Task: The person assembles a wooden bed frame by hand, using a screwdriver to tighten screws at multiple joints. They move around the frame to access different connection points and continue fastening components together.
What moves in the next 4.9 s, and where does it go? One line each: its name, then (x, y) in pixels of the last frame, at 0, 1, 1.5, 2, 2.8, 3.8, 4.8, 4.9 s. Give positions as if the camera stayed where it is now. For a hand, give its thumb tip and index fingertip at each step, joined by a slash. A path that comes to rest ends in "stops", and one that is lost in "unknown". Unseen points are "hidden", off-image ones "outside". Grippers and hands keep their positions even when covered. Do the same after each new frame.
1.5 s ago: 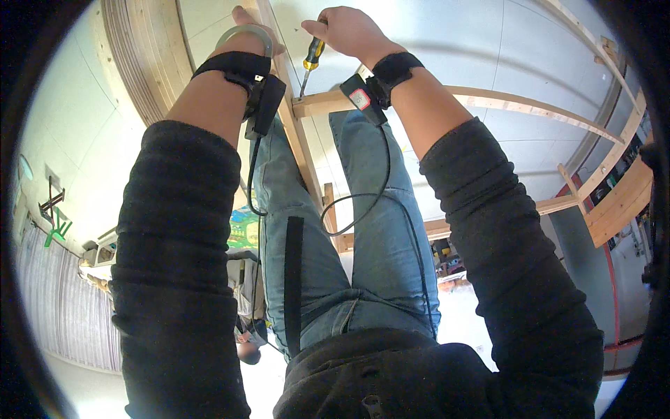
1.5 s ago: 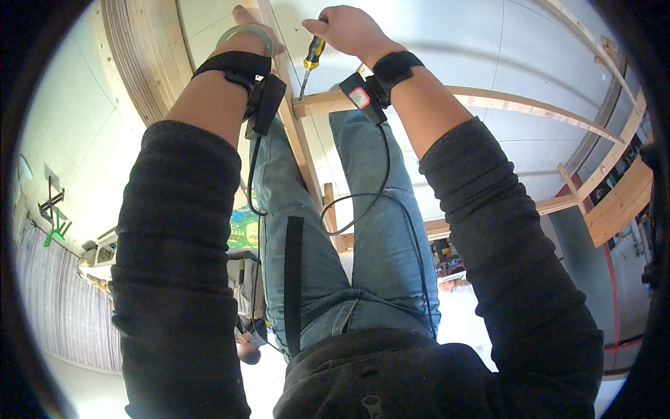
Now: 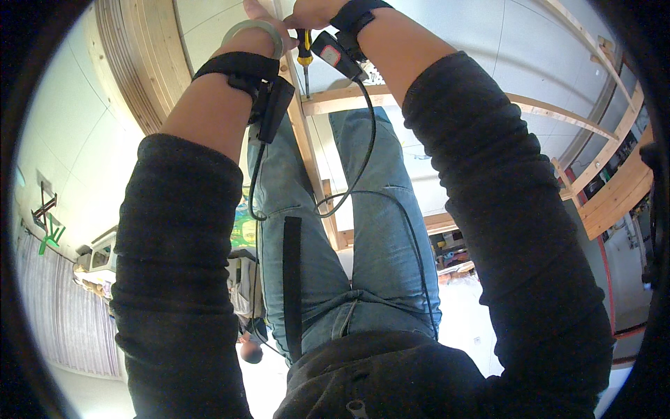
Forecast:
left hand: (288, 38)/(267, 11) (291, 43)/(262, 29) (290, 42)/(262, 32) (292, 42)/(263, 35) (287, 45)/(274, 32) (284, 50)/(270, 23) (284, 47)/(269, 32) (286, 51)/(268, 39)
right hand: (293, 23)/(310, 29) (302, 19)/(322, 24) (298, 21)/(318, 23) (299, 21)/(316, 21) (301, 33)/(312, 38) (308, 44)/(316, 36) (290, 40)/(283, 34) (294, 41)/(286, 29)

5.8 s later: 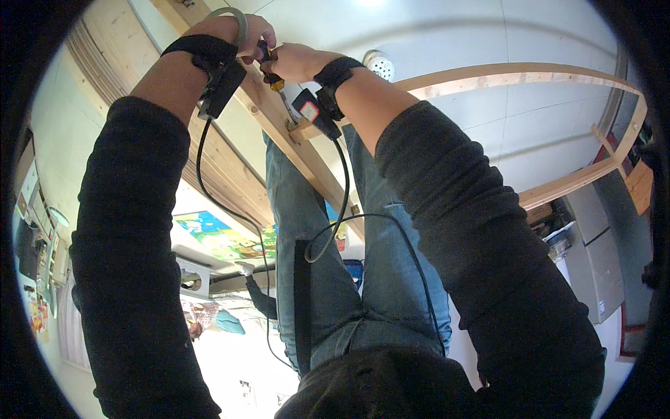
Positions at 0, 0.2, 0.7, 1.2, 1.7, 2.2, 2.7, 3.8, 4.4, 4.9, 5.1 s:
left hand: (253, 59)/(262, 52) (250, 57)/(261, 48) (250, 53)/(263, 46) (254, 51)/(266, 45) (257, 52)/(268, 44) (252, 51)/(260, 44) (252, 57)/(255, 51) (250, 57)/(246, 55) (257, 47)/(241, 52) (270, 49)/(252, 53) (258, 52)/(236, 56)
right hand: (264, 69)/(272, 68) (260, 72)/(271, 70) (263, 66)/(268, 67) (264, 68)/(270, 66) (264, 70)/(267, 67) (259, 66)/(280, 67) (263, 64)/(277, 63) (265, 63)/(283, 63) (285, 71)/(286, 70) (265, 70)/(275, 60) (262, 69)/(272, 67)

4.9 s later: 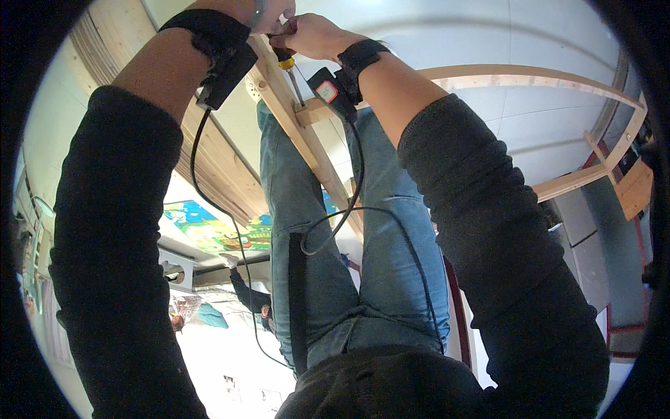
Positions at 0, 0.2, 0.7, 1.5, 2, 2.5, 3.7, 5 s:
yellow and black screwdriver: (285, 59) (283, 59) (284, 60) (286, 56) (283, 57) (281, 58) (284, 56) (287, 45)
left hand: (284, 23)/(263, 26) (270, 25)/(246, 28) (276, 29)/(260, 27) (298, 27)/(266, 25) (276, 21)/(253, 24) (267, 29)/(263, 18) (301, 20)/(292, 6) (303, 15)/(264, 14)
right hand: (272, 48)/(283, 39) (272, 44)/(279, 45) (264, 50)/(277, 44) (272, 47)/(283, 47) (273, 53)/(285, 43) (276, 56)/(281, 45) (284, 57)/(287, 55) (305, 96)/(301, 95)

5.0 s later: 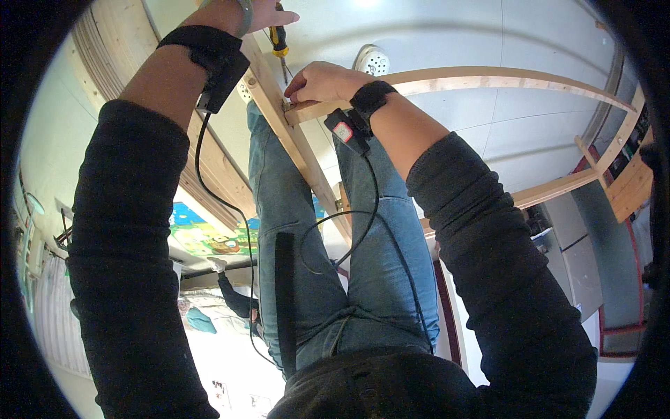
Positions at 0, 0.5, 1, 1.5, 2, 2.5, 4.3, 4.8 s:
yellow and black screwdriver: (280, 44) (286, 23) (188, 55) (237, 92) (339, 65) outside outside outside
small metal screw: (288, 98) (319, 53) hidden hidden hidden hidden hidden hidden
left hand: (297, 15)/(259, 13) outside/(245, 0) (135, 59)/(142, 61) (206, 122)/(211, 135) (325, 102)/(336, 102) (205, 55)/(195, 44) unknown
right hand: (295, 96)/(291, 95) (312, 59)/(313, 59) (341, 54)/(353, 50) (313, 48)/(316, 47) (341, 73)/(316, 67) (331, 15)/outside outside outside

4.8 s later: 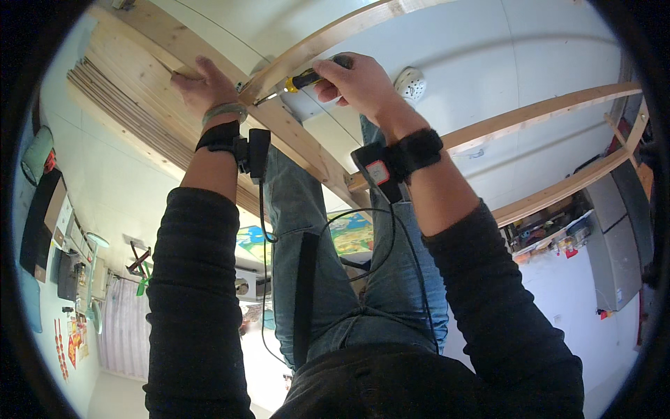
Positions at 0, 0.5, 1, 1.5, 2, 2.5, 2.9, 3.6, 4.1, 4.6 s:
yellow and black screwdriver: (298, 82) (298, 77) (299, 77) (305, 72) (311, 76) (309, 80) (307, 72) (302, 78) (298, 73) (295, 72)
left hand: (203, 54)/(182, 70) (265, 97)/(261, 101) (299, 66)/(314, 60) (303, 66)/(314, 62) (308, 68)/(315, 65) (314, 68)/(317, 66) (318, 68)/(314, 65) (308, 77)/(304, 66) (296, 72)/(302, 71) (289, 67)/(303, 71)
right hand: (317, 64)/(322, 79) (304, 56)/(339, 71) (323, 67)/(322, 45) (333, 59)/(344, 57) (338, 76)/(340, 63) (331, 71)/(345, 65) (343, 68)/(339, 52) (338, 76)/(330, 57) (321, 68)/(317, 49) (310, 68)/(319, 53)

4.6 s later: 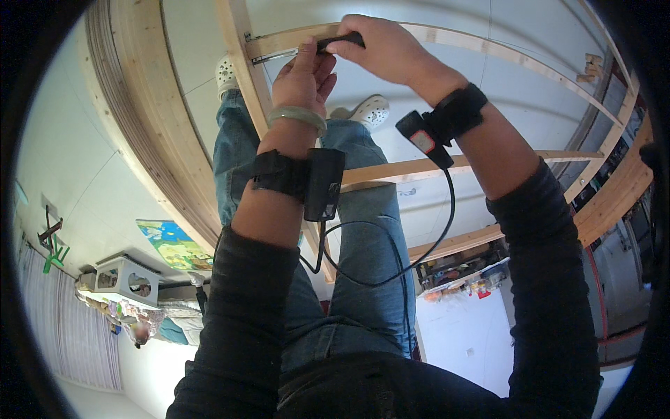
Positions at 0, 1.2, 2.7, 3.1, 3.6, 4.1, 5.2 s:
yellow and black screwdriver: (312, 48) (314, 47) (317, 62) (320, 59) (317, 72) (331, 71) (313, 59)
small metal screw: (254, 62) (256, 61) (256, 63) (256, 63) (256, 65) (270, 66) hidden
left hand: (309, 41)/(315, 53) (300, 45)/(314, 48) (296, 62)/(311, 64) (302, 57)/(307, 58) (291, 56)/(295, 54) (281, 60)/(288, 56) (292, 84)/(295, 82)
right hand: (335, 49)/(345, 41) (340, 43)/(342, 32) (347, 64)/(357, 59) (350, 64)/(358, 64) (338, 79)/(351, 76) (359, 70)/(366, 74) (343, 53)/(348, 62)

